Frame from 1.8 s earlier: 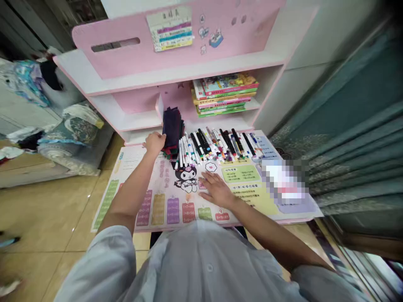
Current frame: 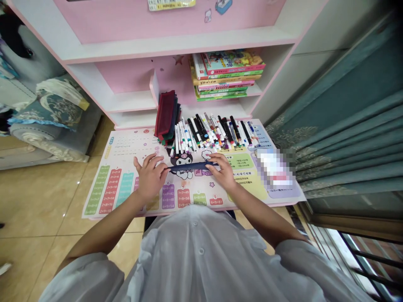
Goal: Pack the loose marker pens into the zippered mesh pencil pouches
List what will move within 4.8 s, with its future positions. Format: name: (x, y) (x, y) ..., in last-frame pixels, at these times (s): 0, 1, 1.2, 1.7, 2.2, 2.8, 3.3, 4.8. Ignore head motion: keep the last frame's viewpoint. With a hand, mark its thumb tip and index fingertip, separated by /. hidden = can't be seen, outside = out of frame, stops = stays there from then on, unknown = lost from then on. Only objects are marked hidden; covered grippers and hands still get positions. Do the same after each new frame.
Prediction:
navy mesh pencil pouch: (192, 167) (178, 168) (178, 168) (178, 168) (178, 168) (179, 166) (182, 166) (186, 164)
left hand: (168, 168)/(166, 171) (204, 162)/(203, 165) (202, 162)/(202, 164) (200, 160)/(200, 165) (199, 161)/(197, 166) (195, 160)/(194, 166) (192, 159)/(192, 165) (185, 158)/(184, 163)

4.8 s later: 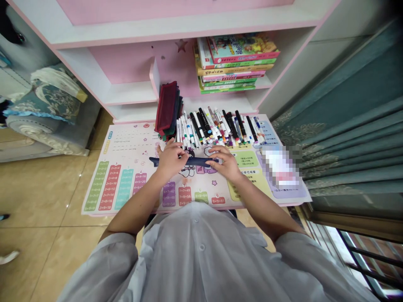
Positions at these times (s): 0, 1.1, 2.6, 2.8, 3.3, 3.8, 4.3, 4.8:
left hand: (187, 155)/(186, 160) (185, 155)/(183, 161) (175, 153)/(174, 159) (173, 154)/(172, 159) (168, 154)/(167, 159) (163, 153)/(162, 157) (160, 152)/(159, 157) (156, 152)/(155, 157)
right hand: (206, 161)/(209, 160) (205, 159)/(207, 159) (210, 158)/(213, 157) stops

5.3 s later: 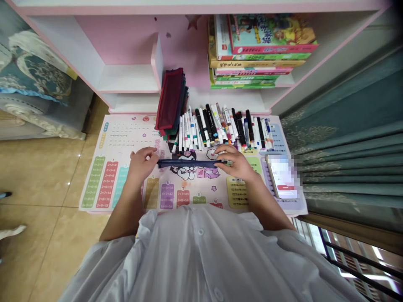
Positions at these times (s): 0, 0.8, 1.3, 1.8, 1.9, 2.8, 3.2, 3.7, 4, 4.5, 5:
navy mesh pencil pouch: (191, 164) (181, 179) (179, 184) (189, 182) (189, 183) (188, 186) (187, 182) (186, 179) (185, 180) stops
black marker with blue band: hidden hidden hidden hidden hidden hidden hidden hidden (211, 135) (185, 172) (181, 168)
left hand: (154, 156)/(155, 161) (187, 179)/(181, 178) (183, 179)/(174, 182) (188, 174)/(180, 183) (184, 174)/(176, 185) (185, 177)/(175, 188) (184, 174)/(174, 184) (184, 172)/(175, 183) (182, 171)/(173, 182) (179, 170)/(173, 178) (177, 168)/(174, 172)
right hand: (214, 164)/(216, 163) (208, 166)/(207, 165) (201, 163)/(199, 155) (197, 175)/(202, 182) (200, 177)/(204, 183) (195, 164)/(204, 168) (205, 124)/(216, 126) (205, 123)/(215, 123) (207, 142)/(211, 149) (188, 181)/(192, 186) (182, 178)/(184, 177)

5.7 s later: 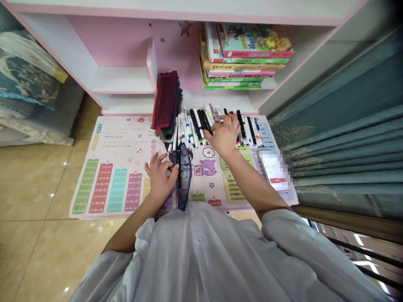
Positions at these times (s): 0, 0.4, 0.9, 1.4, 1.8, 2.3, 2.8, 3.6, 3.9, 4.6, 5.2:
black marker: hidden hidden hidden (205, 119) (204, 119) (189, 166) (180, 166) (181, 170) stops
white marker with lime band: hidden hidden hidden hidden hidden hidden hidden (214, 116) (214, 118) (182, 165) (179, 163)
right hand: (208, 130)/(211, 131) (202, 132)/(207, 131) (202, 131)/(207, 128) (200, 131)/(206, 131) (201, 130)/(205, 130) (193, 179)/(197, 183) (179, 178)/(182, 174) (213, 124)/(218, 124) (216, 124)/(217, 125) (188, 177)/(191, 180) (179, 177)/(182, 174)

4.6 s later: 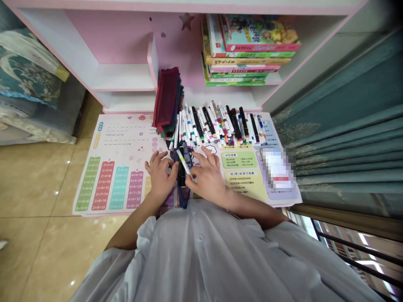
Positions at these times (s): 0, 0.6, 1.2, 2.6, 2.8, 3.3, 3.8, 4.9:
black marker with yellow band: (209, 121) (209, 121) (209, 121) (190, 167) (185, 167) (181, 167) stops
pale marker with yellow band: hidden hidden hidden hidden hidden (218, 113) (218, 112) (188, 161)
right hand: (189, 175)/(192, 179) (180, 175)/(183, 173) (210, 130)/(217, 126) (198, 178)/(201, 181) (188, 179)/(191, 179) (189, 163)/(197, 161) (218, 117)/(223, 118) (202, 173)/(204, 179)

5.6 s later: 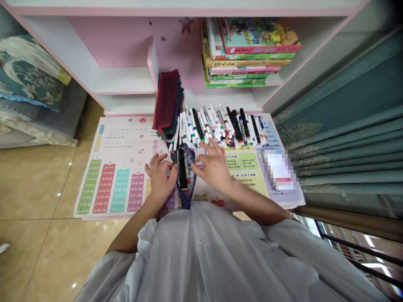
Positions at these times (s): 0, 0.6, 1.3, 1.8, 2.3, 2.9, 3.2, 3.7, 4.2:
white marker with pink band: (212, 120) (212, 121) (203, 132) (185, 165) (186, 169) (186, 169) (186, 169) (186, 169) hidden
white marker: hidden hidden hidden hidden hidden (226, 117) (224, 118) (222, 121) (184, 165)
right hand: (193, 163)/(196, 165) (213, 127)/(220, 125) (212, 144)/(213, 148) (192, 177)/(193, 178) (201, 148)/(201, 151) (227, 120)/(230, 119) (224, 123)/(230, 122) (223, 130)/(224, 133) (193, 177)/(195, 180)

